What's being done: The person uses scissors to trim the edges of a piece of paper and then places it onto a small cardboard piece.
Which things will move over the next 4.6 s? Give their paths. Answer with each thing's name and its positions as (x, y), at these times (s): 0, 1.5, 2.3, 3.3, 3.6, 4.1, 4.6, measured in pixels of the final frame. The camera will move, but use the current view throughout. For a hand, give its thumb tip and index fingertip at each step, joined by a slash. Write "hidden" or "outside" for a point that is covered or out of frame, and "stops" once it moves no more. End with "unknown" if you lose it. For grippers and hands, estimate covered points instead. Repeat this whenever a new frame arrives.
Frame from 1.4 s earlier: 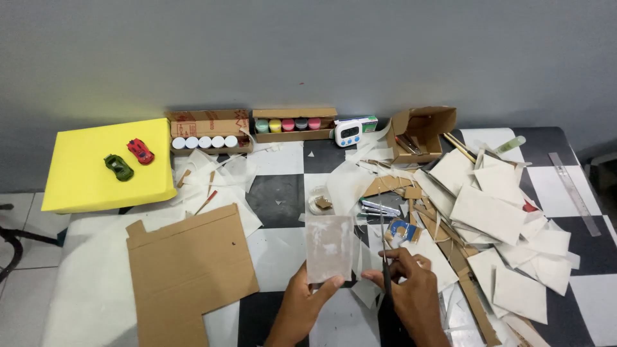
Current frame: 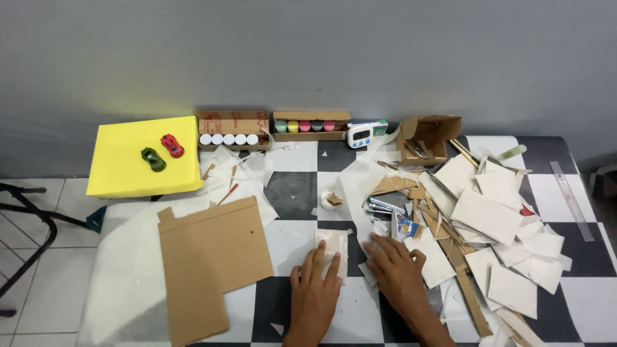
small translucent paper offcut: (359, 193) (330, 265) (331, 259) (330, 250) (330, 248) (328, 243) (354, 243)
left hand: (340, 281)/(338, 255) (318, 284)/(321, 292) (328, 296)/(308, 281) (329, 296)/(345, 268) (332, 298)/(347, 269) (331, 296)/(348, 271) (289, 259)/(294, 252)
right hand: (370, 262)/(365, 242) (345, 242)/(344, 233) (341, 231)/(339, 228) (340, 224)/(339, 222) (341, 232)/(340, 222) (340, 227)/(338, 223) (399, 231)/(394, 225)

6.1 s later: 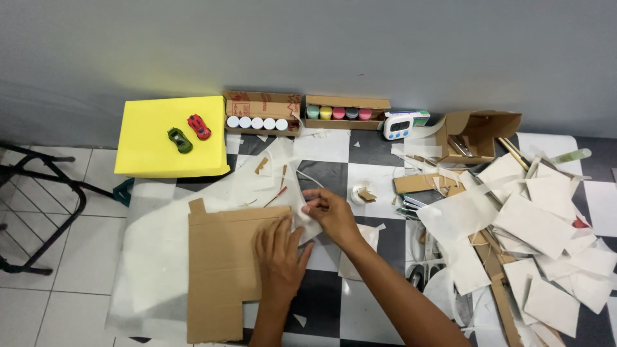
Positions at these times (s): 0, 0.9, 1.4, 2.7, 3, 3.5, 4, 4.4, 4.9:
large translucent white paper sheet: (227, 202) (294, 201) (314, 186) (263, 270) (257, 274) (261, 262) (264, 262) (278, 251) (287, 273)
large brown cardboard sheet: (234, 265) (226, 269) (223, 270) (198, 249) stops
left hand: (311, 239)/(301, 230) (299, 244)/(289, 218) (320, 248)/(284, 208) (202, 283)/(219, 265) (185, 296)/(189, 293) (196, 258)/(194, 231) (270, 226)/(276, 211) (286, 316)/(295, 305) outside
right hand: (303, 209)/(302, 195) (329, 199)/(327, 193) (364, 191)/(340, 191) (329, 191)/(345, 205) (338, 228)/(331, 240) (342, 241)/(350, 245) (344, 219)/(343, 226) (342, 183)/(344, 198) (338, 183)/(331, 178)

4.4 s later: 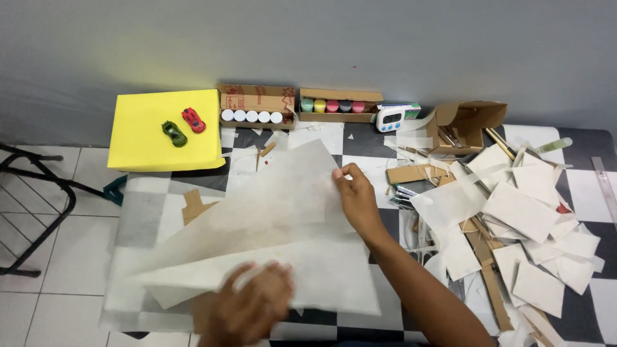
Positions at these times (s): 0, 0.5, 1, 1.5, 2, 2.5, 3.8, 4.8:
small paper-covered cardboard piece: (353, 250) (353, 250) (353, 250) (353, 250) (353, 250) (353, 250) (364, 246) (304, 224)
large translucent white paper sheet: (275, 236) (284, 260) (286, 262) (287, 260) (286, 256) (279, 251) (263, 235) (263, 235)
left hand: (284, 295)/(293, 285) (345, 342)/(333, 337) (323, 270)/(310, 229) (331, 275)/(312, 228) (309, 241)/(294, 211) (248, 182)/(246, 174) (365, 241)/(346, 250) (290, 214)/(295, 208)
right hand: (336, 170)/(339, 184) (333, 168)/(326, 164) (366, 239)/(361, 208) (368, 248)/(362, 211) (373, 253)/(361, 219) (373, 260)/(360, 220) (377, 232)/(375, 204) (354, 192)/(354, 161)

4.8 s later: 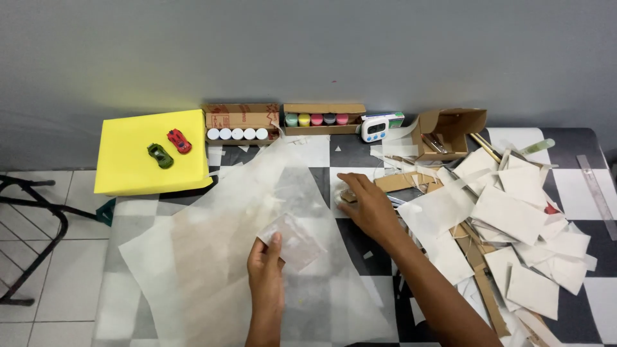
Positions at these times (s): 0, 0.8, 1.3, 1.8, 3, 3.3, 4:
small paper-covered cardboard piece: (291, 243) (340, 264) (321, 254) (334, 251) (372, 260) (373, 263) (369, 265)
large translucent white paper sheet: (246, 255) (246, 255) (246, 255) (253, 247) (279, 244) (297, 231) (300, 229)
small glue cup with cardboard spreader: (345, 195) (418, 192) stops
left hand: (276, 234)/(282, 226) (331, 255)/(333, 254) (310, 245)/(308, 259) (328, 238)/(319, 253) (305, 194)/(304, 176) (343, 175)/(348, 157) (348, 279)/(351, 255)
right hand: (342, 206)/(339, 176) (417, 201)/(419, 175) (353, 273)/(344, 245) (374, 259)/(391, 219) (381, 265)/(381, 261) (386, 265)/(382, 249) (376, 272)/(387, 246)

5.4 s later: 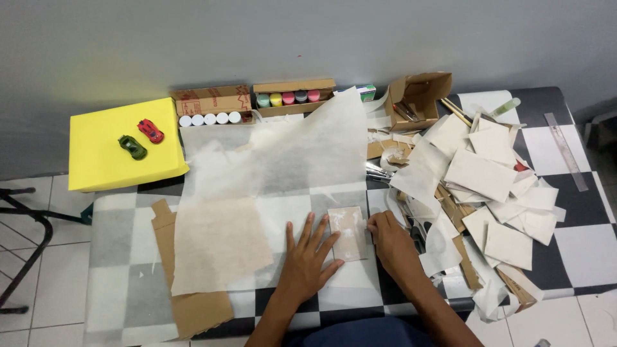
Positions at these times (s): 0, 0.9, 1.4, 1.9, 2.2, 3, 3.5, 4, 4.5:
small paper-covered cardboard piece: (347, 233) (349, 239) (359, 255) (358, 258) (358, 258) (351, 255) stops
left hand: (343, 260)/(339, 233) (333, 250)/(335, 224) (332, 248)/(335, 222) (343, 258)/(348, 237) (345, 262)/(346, 237) (344, 267)/(342, 233) (344, 268)/(340, 233) (344, 268)/(342, 236) (337, 242)/(333, 229)
right hand: (371, 225)/(372, 228) (349, 255)/(341, 221) (360, 274)/(353, 239) (360, 271)/(357, 230) (363, 284)/(357, 243) (355, 277)/(346, 238) (380, 242)/(377, 221) (361, 229)/(366, 222) (355, 228)/(361, 221)

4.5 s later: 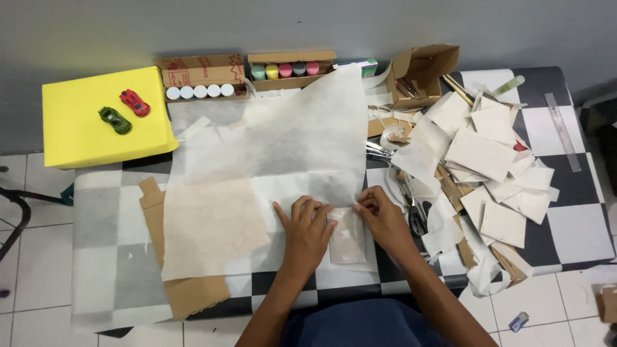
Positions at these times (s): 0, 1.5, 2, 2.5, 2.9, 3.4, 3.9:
left hand: (335, 221)/(331, 208) (330, 244)/(333, 224) (330, 244)/(331, 225) (330, 244)/(328, 226) (329, 246)/(329, 226) (331, 246)/(330, 226) (319, 254)/(313, 269)
right hand: (354, 206)/(359, 200) (362, 213)/(370, 202) (363, 221)/(371, 209) (364, 221)/(370, 210) (364, 221)/(370, 210) (350, 222)/(356, 213) (350, 217)/(350, 204)

